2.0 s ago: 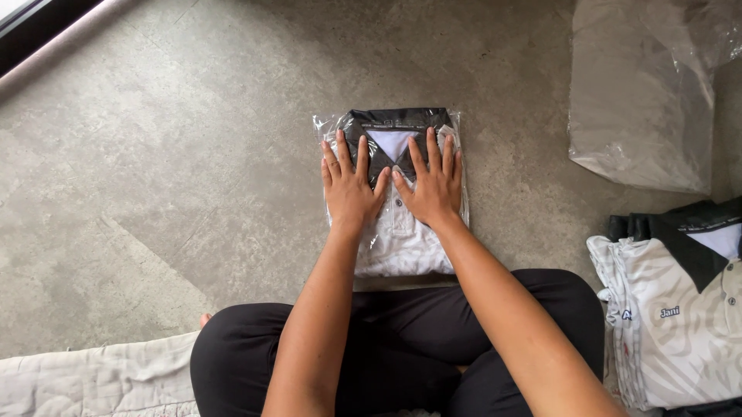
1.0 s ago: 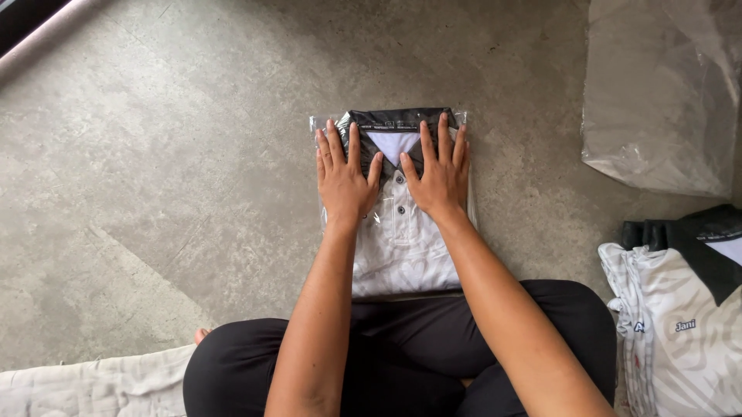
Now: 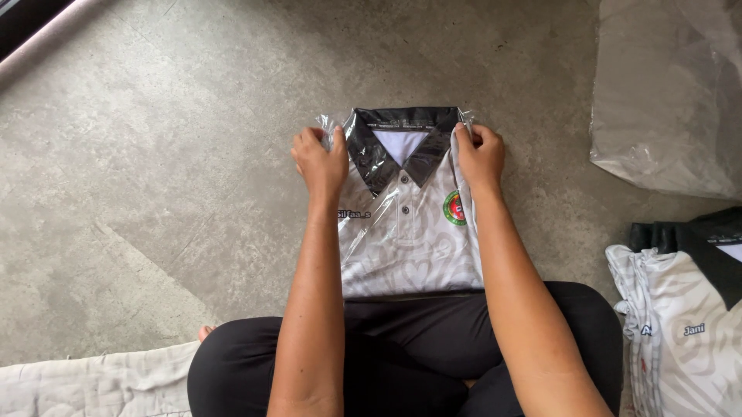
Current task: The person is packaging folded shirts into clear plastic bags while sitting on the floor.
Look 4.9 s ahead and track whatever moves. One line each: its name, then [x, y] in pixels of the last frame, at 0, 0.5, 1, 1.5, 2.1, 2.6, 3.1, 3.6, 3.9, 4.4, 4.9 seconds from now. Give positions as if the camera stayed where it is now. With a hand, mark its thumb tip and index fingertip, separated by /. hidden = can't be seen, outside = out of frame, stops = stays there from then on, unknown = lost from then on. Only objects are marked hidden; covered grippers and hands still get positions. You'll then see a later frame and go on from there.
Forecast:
bagged white polo shirt with black collar: [403, 208] [401, 212] [396, 220] [396, 221] [397, 223] [399, 220] [390, 216] [231, 207] [62, 317] outside outside
left hand: [341, 129]/[325, 137] [340, 145]/[316, 143] [348, 181]/[331, 177] [354, 186]/[341, 188] [362, 185]/[346, 193] [359, 170]/[347, 175] [350, 162]/[336, 166] [154, 169]/[137, 174] outside outside outside
right hand: [455, 129]/[464, 132] [448, 147]/[459, 140] [430, 181]/[446, 163] [435, 181]/[444, 173] [432, 179]/[443, 175] [445, 167]/[456, 158] [418, 160]/[438, 150] [255, 136]/[274, 118] [45, 244]/[54, 212] [15, 413]/[1, 377] outside

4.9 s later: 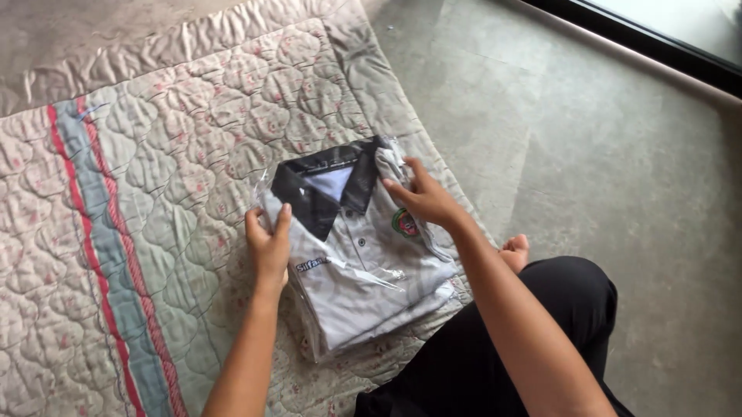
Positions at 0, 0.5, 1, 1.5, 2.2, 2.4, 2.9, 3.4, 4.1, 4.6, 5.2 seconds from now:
bagged white polo shirt with black collar: [359, 241] [361, 233] [359, 235] [369, 227] [355, 227] stops
left hand: [288, 205]/[268, 208] [302, 259]/[295, 271] [324, 288]/[319, 291] [324, 292]/[311, 297] [344, 176]/[310, 156] [342, 175]/[310, 160] [340, 173]/[310, 158] [340, 175]/[312, 160] [334, 176]/[307, 161] [332, 181]/[306, 165] [329, 190]/[293, 161]
right hand: [384, 186]/[398, 164] [434, 241]/[441, 239] [436, 234]/[437, 234] [450, 212]/[454, 217] [365, 173]/[369, 138] [363, 175]/[367, 142] [362, 170]/[367, 141] [362, 173]/[369, 148] [340, 231]/[341, 183] [341, 237]/[343, 187] [366, 233]/[360, 193]

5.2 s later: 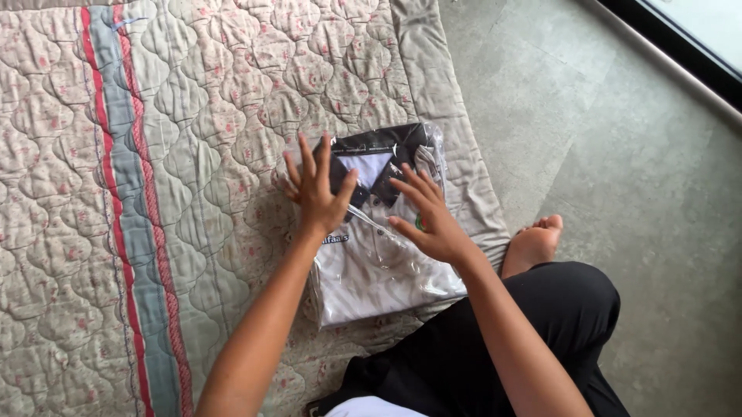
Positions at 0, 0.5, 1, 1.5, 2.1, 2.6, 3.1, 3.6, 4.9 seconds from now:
bagged white polo shirt with black collar: [378, 226] [378, 226] [378, 226] [394, 219] [396, 207] [347, 222] [343, 216] [343, 216] hidden
left hand: [357, 170]/[327, 132] [323, 303]/[312, 313] [312, 284]/[301, 290] [345, 218]/[328, 211] [346, 206]/[333, 203] [299, 225]/[289, 223] [310, 212]/[277, 179] [358, 201]/[325, 161] outside
right hand: [387, 223]/[390, 180] [444, 255]/[457, 257] [441, 243]/[453, 237] [429, 208]/[441, 214] [429, 197]/[439, 205] [379, 210]/[399, 213] [373, 215]/[401, 169] [365, 229]/[382, 181] outside

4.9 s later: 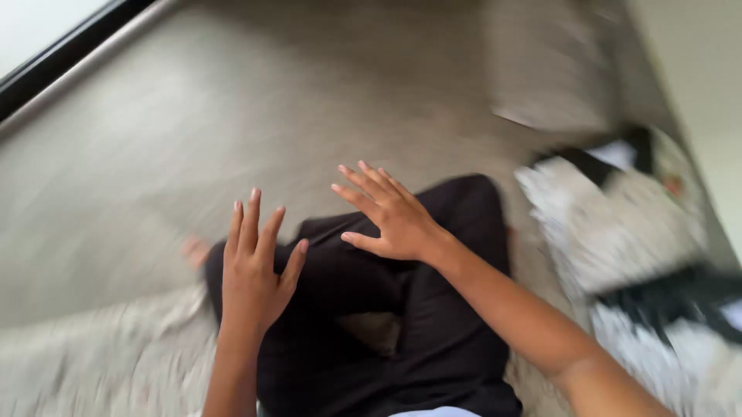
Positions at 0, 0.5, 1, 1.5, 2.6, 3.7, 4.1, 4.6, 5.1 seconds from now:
folded white polo shirt labeled Jani: [626, 214] [626, 214] [626, 214] [639, 244] [647, 247] [661, 267] [660, 272] [690, 285] [690, 292]
left hand: [305, 242]/[283, 209] [640, 302]/[664, 281] [670, 335]/[680, 308] [680, 323]/[684, 305] [702, 274]/[698, 291] [741, 203]/[677, 208] [707, 223]/[662, 222] [740, 281]/[731, 254] [737, 245]/[716, 201]
right hand: [344, 240]/[335, 187] [632, 308]/[673, 295] [597, 321]/[637, 311] [634, 331]/[643, 327] [717, 291]/[696, 291] [674, 332]/[656, 343] [724, 299]/[698, 316] [715, 221]/outside [736, 213]/[725, 215]

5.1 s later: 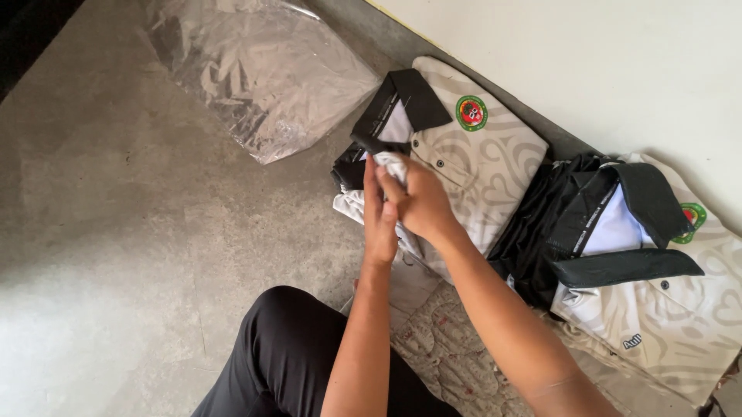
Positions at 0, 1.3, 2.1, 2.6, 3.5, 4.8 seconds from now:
folded white polo shirt labeled Jani: [464, 168] [449, 175] [460, 170] [460, 166] [427, 163] [151, 339]
left hand: [393, 202]/[368, 156] [403, 196]/[392, 167] [437, 218]/[451, 194] [438, 220]/[453, 193] [361, 185]/[356, 178] [34, 358]/[23, 364]
right hand: [374, 173]/[381, 165] [414, 107]/[427, 50] [424, 119]/[423, 77] [422, 120]/[425, 79] [412, 87]/[412, 60] [122, 274]/[139, 245]

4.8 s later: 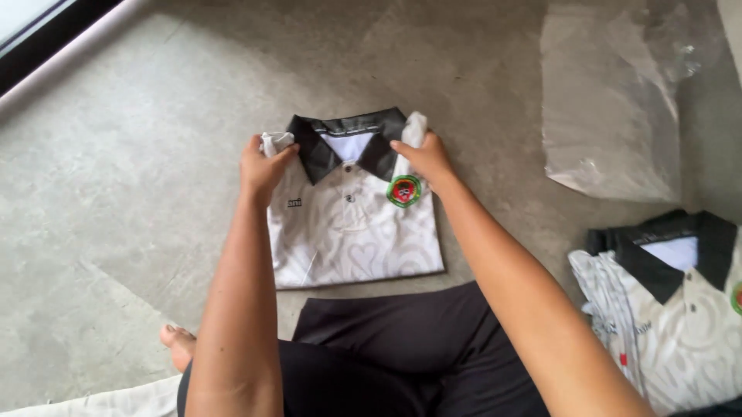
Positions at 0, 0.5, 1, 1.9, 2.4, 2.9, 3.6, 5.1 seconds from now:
left hand: [297, 143]/[276, 139] [277, 137]/[269, 137] [278, 156]/[262, 130] [323, 193]/[313, 179] [347, 242]/[341, 205] [340, 235]/[348, 215] [347, 222]/[332, 217] [350, 192]/[346, 191]
right hand: [390, 147]/[406, 140] [412, 129]/[414, 120] [425, 125]/[438, 101] [408, 178]/[412, 181] [385, 246]/[382, 213] [391, 246]/[376, 216] [390, 237]/[370, 215] [365, 220]/[358, 196]

